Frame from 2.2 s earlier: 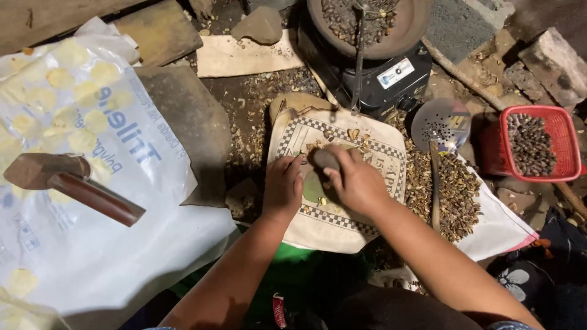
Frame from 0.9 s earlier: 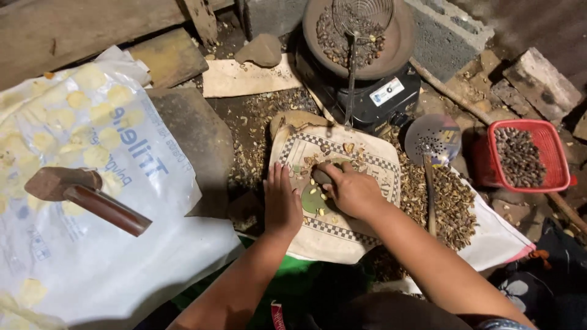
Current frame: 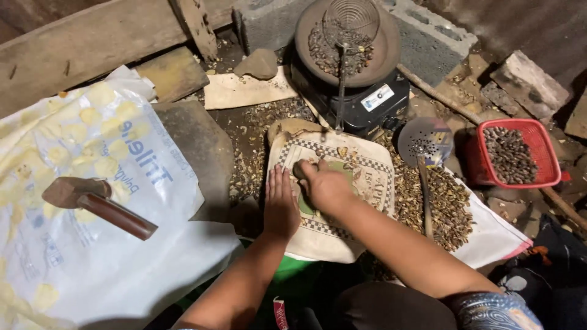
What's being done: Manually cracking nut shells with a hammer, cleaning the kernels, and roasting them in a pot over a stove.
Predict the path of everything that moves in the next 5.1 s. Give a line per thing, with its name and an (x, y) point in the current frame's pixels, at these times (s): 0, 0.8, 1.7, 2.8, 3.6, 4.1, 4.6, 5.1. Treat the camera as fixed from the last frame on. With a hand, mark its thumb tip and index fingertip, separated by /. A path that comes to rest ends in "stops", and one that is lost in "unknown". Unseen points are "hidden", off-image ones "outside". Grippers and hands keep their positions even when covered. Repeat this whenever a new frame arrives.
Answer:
round grey stone: (302, 171) (350, 174) stops
long-handled wire skimmer: (344, 53) (362, 52) (364, 71) (366, 66) (383, 62) (392, 45) (367, 64) (367, 64)
left hand: (293, 192)/(283, 169) (287, 196)/(286, 170) (287, 196)/(285, 171) (290, 198)/(287, 171) (291, 196)/(286, 171) (294, 192)/(288, 171) (294, 187)/(291, 171) (292, 181)/(297, 179)
right hand: (307, 182)/(303, 165) (366, 103)/(366, 100) (408, 153)/(406, 126) (412, 131)/(399, 103) (409, 135)/(408, 112) (405, 113)/(409, 93) (359, 154)/(354, 151) (327, 198)/(327, 193)

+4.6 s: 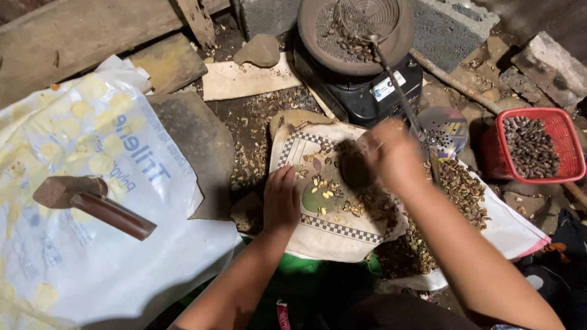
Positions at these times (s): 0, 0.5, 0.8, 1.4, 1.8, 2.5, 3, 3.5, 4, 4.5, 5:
short-handled metal hammer: (90, 202) (90, 202) (90, 202) (90, 202) (90, 202) (90, 202) (77, 201) (54, 224) (53, 223) outside (28, 221)
handful of pale yellow kernels: (323, 194) (322, 191) (317, 184) (307, 199) (300, 210) (147, 225) (26, 237) (30, 241) (32, 246) hidden hidden
left hand: (298, 185)/(295, 168) (296, 178)/(301, 175) (311, 192)/(310, 189) (283, 179)/(290, 184) (301, 196)/(311, 193) (15, 231)/(23, 224) (32, 239)/(26, 238) (41, 247)/(37, 239) (37, 250)/(28, 249) (28, 252)/(20, 245) (30, 255)/(20, 243)
right hand: (368, 149)/(362, 147) (333, 196)/(332, 190) (321, 185)/(321, 185) (326, 205)/(326, 196) (311, 213)/(304, 196) (113, 218)/(120, 194) (75, 217)/(91, 195) (62, 231)/(75, 216) (53, 233)/(69, 212) (7, 231)/(21, 218) (28, 241)/(45, 218)

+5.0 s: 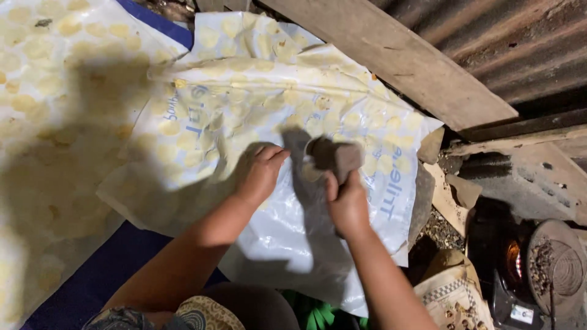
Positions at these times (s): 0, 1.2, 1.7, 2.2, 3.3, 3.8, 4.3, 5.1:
short-handled metal hammer: (338, 167) (388, 118) (321, 133) (361, 118) (299, 143) (284, 144) (290, 148) (290, 133)
left hand: (280, 164)/(287, 152) (297, 152)/(295, 125) (270, 162)/(273, 154) (288, 149)/(287, 147) (267, 156)/(267, 151) (248, 157)/(251, 148) (251, 161)/(251, 148) (210, 150)/(200, 126)
right hand: (325, 178)/(340, 173) (358, 139)/(352, 149) (309, 153)/(325, 153) (335, 138)/(343, 138) (295, 155)/(310, 151) (280, 157)/(296, 157) (285, 158)/(302, 154) (282, 150)/(299, 149)

